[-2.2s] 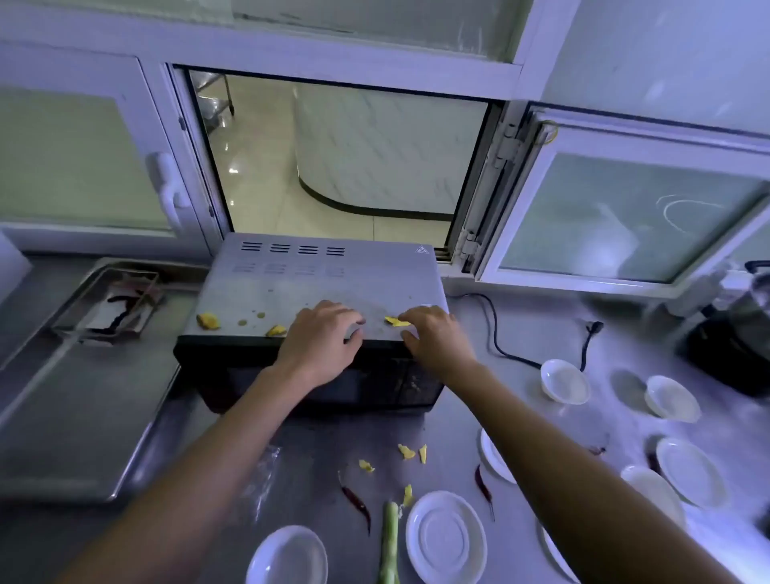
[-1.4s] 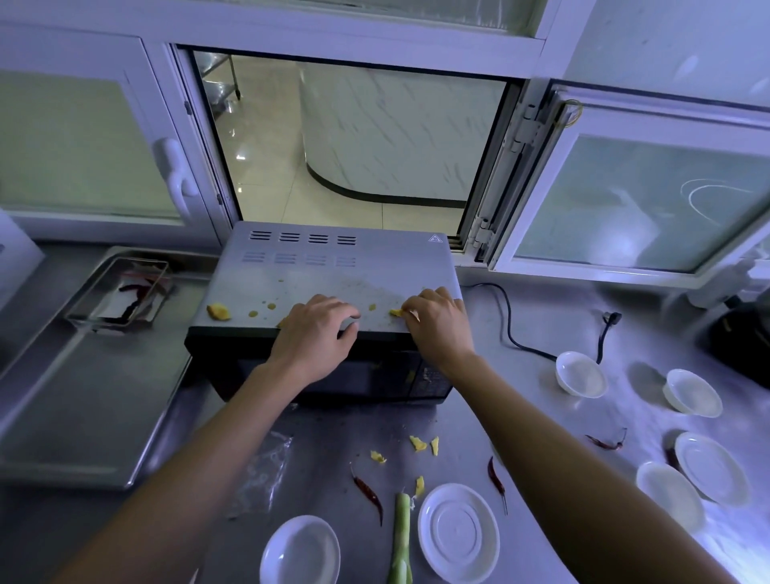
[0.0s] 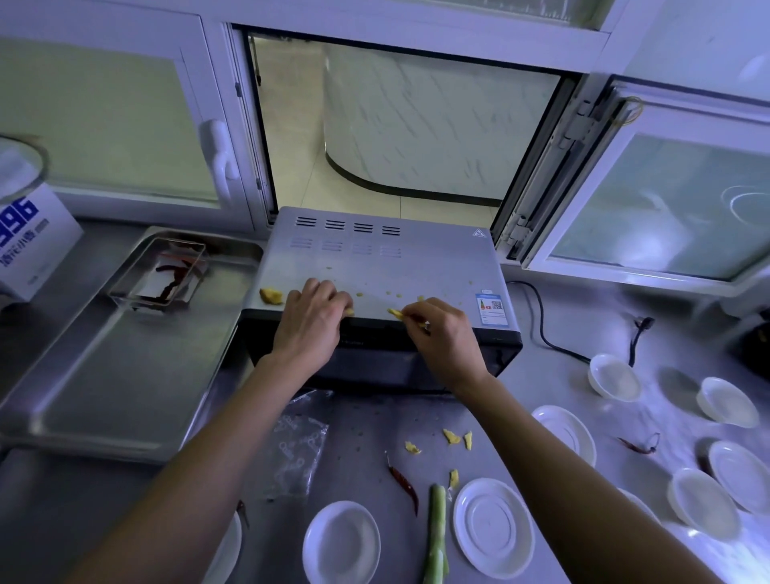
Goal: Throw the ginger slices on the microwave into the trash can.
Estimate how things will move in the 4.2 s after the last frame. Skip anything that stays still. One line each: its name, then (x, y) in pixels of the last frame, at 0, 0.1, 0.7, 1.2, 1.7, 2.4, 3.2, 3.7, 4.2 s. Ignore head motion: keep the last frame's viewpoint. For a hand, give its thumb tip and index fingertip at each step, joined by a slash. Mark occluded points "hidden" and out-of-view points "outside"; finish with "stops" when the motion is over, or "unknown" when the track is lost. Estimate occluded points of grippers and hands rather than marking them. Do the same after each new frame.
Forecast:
yellow ginger slice: (348, 312) (349, 313) (476, 374) outside outside outside outside outside outside
thin yellow ginger slice: (396, 313) (398, 315) (508, 379) outside outside outside outside outside outside
left hand: (335, 314)/(344, 307) (335, 315)/(344, 307) (466, 381)/(474, 374) outside outside outside outside outside outside
right hand: (409, 317)/(408, 315) (414, 321)/(414, 319) (528, 394)/(528, 390) outside outside outside outside outside outside

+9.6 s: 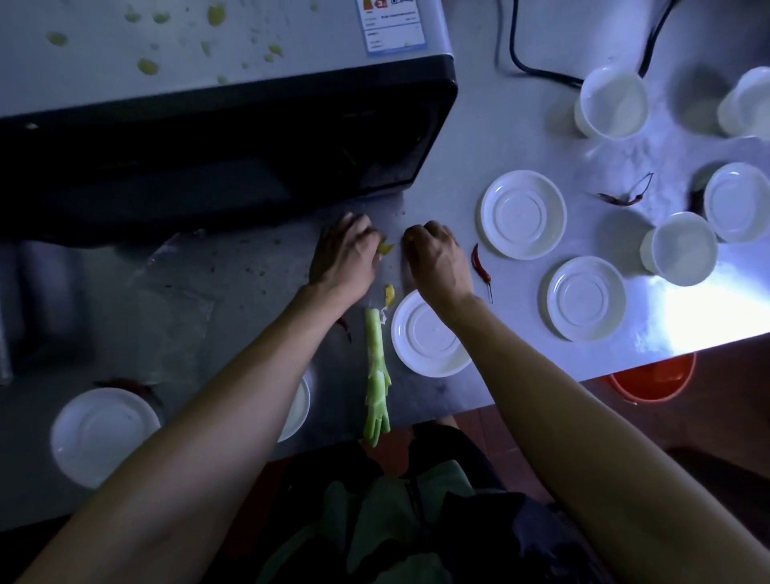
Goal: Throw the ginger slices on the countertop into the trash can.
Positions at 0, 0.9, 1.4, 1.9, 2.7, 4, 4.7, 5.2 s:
wide yellow ginger slice: (384, 248) (443, 269) (663, 390) outside outside (666, 354) (670, 355) hidden
left hand: (376, 249)/(377, 238) (438, 275)/(447, 271) (662, 396)/(664, 390) outside outside (663, 353)/(668, 353) (667, 355)/(672, 355) (689, 367)/(687, 364)
right hand: (421, 246)/(417, 249) (508, 299)/(502, 298) (705, 430)/(695, 419) outside outside (673, 369)/(666, 366) (671, 373)/(664, 367) (697, 387)/(689, 378)

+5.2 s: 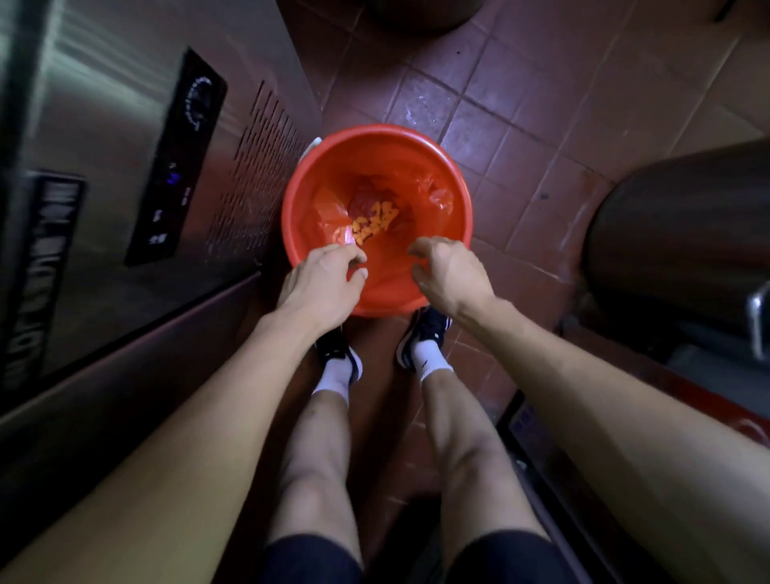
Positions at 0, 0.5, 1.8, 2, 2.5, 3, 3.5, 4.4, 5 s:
left hand: (364, 266)/(366, 257) (313, 315)/(312, 286) unknown
right hand: (423, 262)/(413, 245) (406, 328)/(392, 295) unknown

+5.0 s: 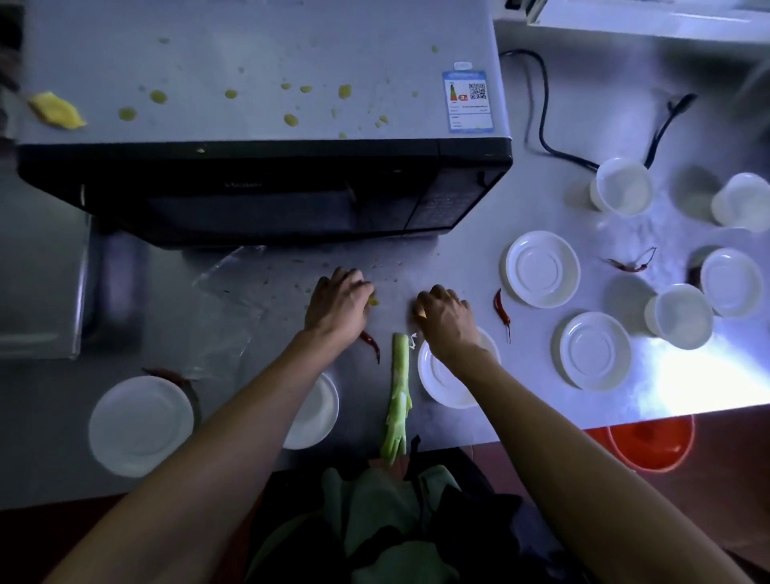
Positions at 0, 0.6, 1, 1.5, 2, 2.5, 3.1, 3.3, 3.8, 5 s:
small yellow ginger slice: (372, 300) (376, 314) (401, 312) (545, 404) (731, 530) outside outside outside outside (666, 422)
oblong yellow ginger slice: (420, 315) (418, 316) (460, 333) (597, 425) outside outside outside outside outside (675, 454)
left hand: (363, 301)/(366, 296) (372, 309)/(373, 308) (396, 312)/(400, 312) (552, 406)/(556, 404) (737, 531)/(740, 528) outside outside outside outside (670, 420)/(671, 422)
right hand: (419, 311)/(421, 308) (430, 321)/(419, 313) (468, 337)/(452, 326) (612, 440)/(606, 429) outside outside outside outside outside (678, 456)/(677, 453)

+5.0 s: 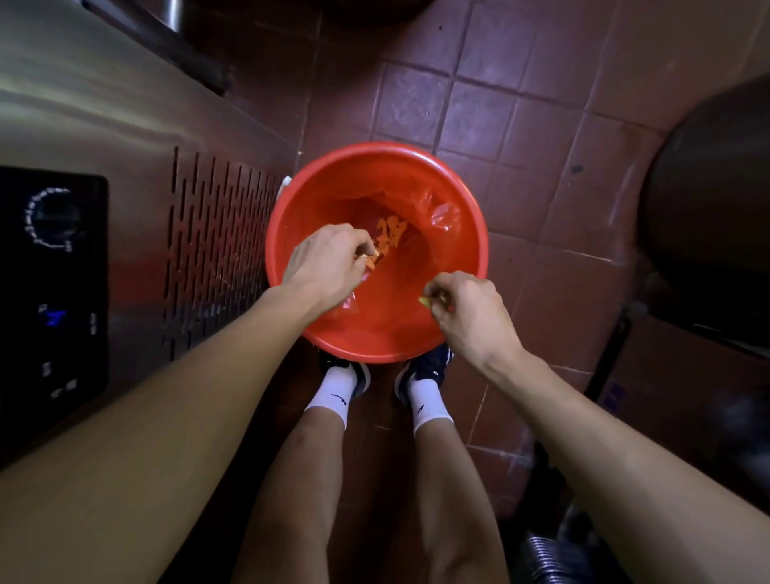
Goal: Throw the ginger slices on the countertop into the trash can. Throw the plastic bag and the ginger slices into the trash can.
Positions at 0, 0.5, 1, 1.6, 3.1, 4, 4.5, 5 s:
oblong yellow ginger slice: (425, 301) (400, 278) hidden hidden hidden hidden hidden hidden
left hand: (364, 257)/(372, 252) (356, 276)/(362, 270) (347, 305)/(352, 287) outside/(186, 408) unknown
right hand: (431, 298)/(426, 295) (410, 278)/(401, 274) (431, 309)/(424, 298) (461, 502)/(425, 393) unknown

